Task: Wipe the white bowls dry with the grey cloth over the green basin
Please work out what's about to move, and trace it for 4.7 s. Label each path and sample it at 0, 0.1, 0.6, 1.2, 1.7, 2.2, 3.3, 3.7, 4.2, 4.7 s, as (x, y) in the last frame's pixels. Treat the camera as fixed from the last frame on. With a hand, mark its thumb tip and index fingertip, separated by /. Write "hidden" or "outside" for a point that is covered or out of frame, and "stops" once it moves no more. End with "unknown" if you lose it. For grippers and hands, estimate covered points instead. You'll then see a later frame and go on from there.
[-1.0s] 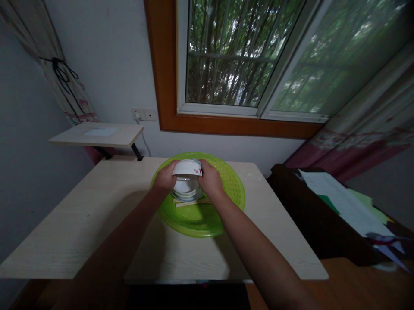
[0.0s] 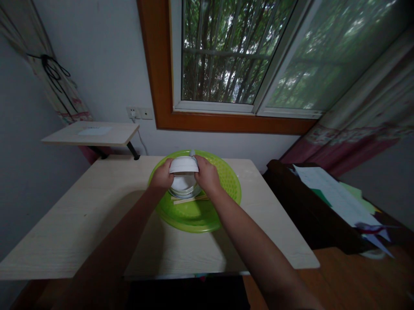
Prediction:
grey cloth: (193, 155) (193, 155) (194, 157) (195, 159) hidden hidden hidden (195, 159) (179, 154) (185, 154)
left hand: (171, 173)/(176, 162) (171, 171)/(176, 161) (180, 169)/(179, 162) (170, 173)/(176, 160) (175, 168)/(177, 160) (173, 173)/(176, 160) (172, 172)/(177, 160) (170, 173)/(175, 160) (168, 172)/(173, 159) (167, 170)/(171, 158)
right hand: (198, 170)/(193, 157) (198, 170)/(192, 157) (198, 165)/(194, 158) (198, 171)/(192, 159) (200, 167)/(195, 158) (197, 168)/(192, 159) (196, 169)/(191, 159) (197, 170)/(190, 158) (187, 173)/(178, 160) (192, 169)/(184, 154)

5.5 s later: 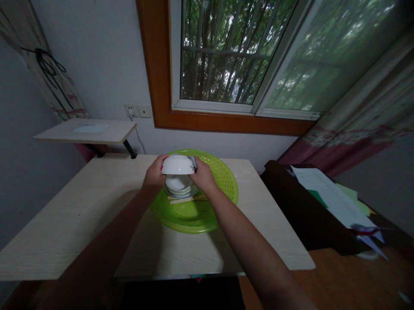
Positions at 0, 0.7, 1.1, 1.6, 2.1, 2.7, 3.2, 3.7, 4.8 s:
right hand: (189, 170)/(186, 161) (188, 172)/(186, 159) (190, 172)/(185, 159) (191, 172)/(186, 159) (190, 172)/(185, 159) (189, 171)/(187, 159) (188, 173)/(182, 160) (191, 168)/(190, 153) (194, 169)/(186, 156)

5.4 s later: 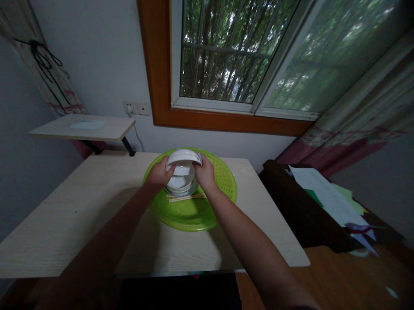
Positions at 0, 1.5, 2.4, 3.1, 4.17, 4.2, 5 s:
left hand: (174, 166)/(173, 160) (167, 170)/(173, 157) (167, 168)/(171, 157) (166, 168)/(170, 157) (167, 170)/(172, 158) (167, 170)/(172, 158) (172, 165)/(172, 159)
right hand: (195, 164)/(190, 154) (195, 166)/(188, 157) stops

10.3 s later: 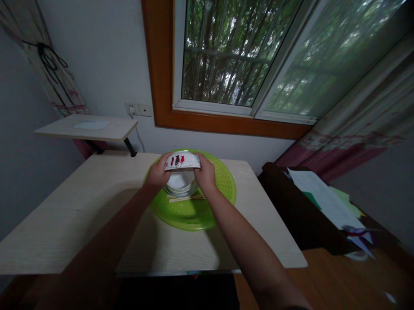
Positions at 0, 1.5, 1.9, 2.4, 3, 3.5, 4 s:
white bowl with red and black pattern: (182, 162) (205, 197) stops
white bowl: (180, 179) (181, 176) (181, 179) (183, 170) (184, 161) stops
grey cloth: hidden hidden (212, 173) (202, 173) (200, 164) (182, 160) (180, 163)
left hand: (169, 169)/(173, 155) (176, 173)/(177, 168) (175, 167)/(177, 166) (177, 157)/(177, 156) (176, 154)/(177, 156) (177, 154)/(178, 157) (177, 155)/(177, 159)
right hand: (196, 165)/(190, 156) (203, 184)/(202, 182) (205, 174)/(209, 174) (194, 168)/(196, 169) (204, 145)/(205, 152) (182, 164)/(184, 156) (179, 173)/(177, 173)

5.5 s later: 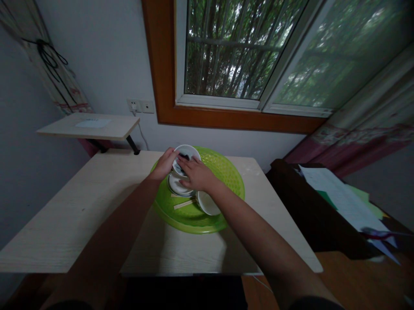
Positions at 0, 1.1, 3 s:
right hand: (181, 182)/(177, 161) (186, 168)/(185, 168) (182, 179)/(177, 159)

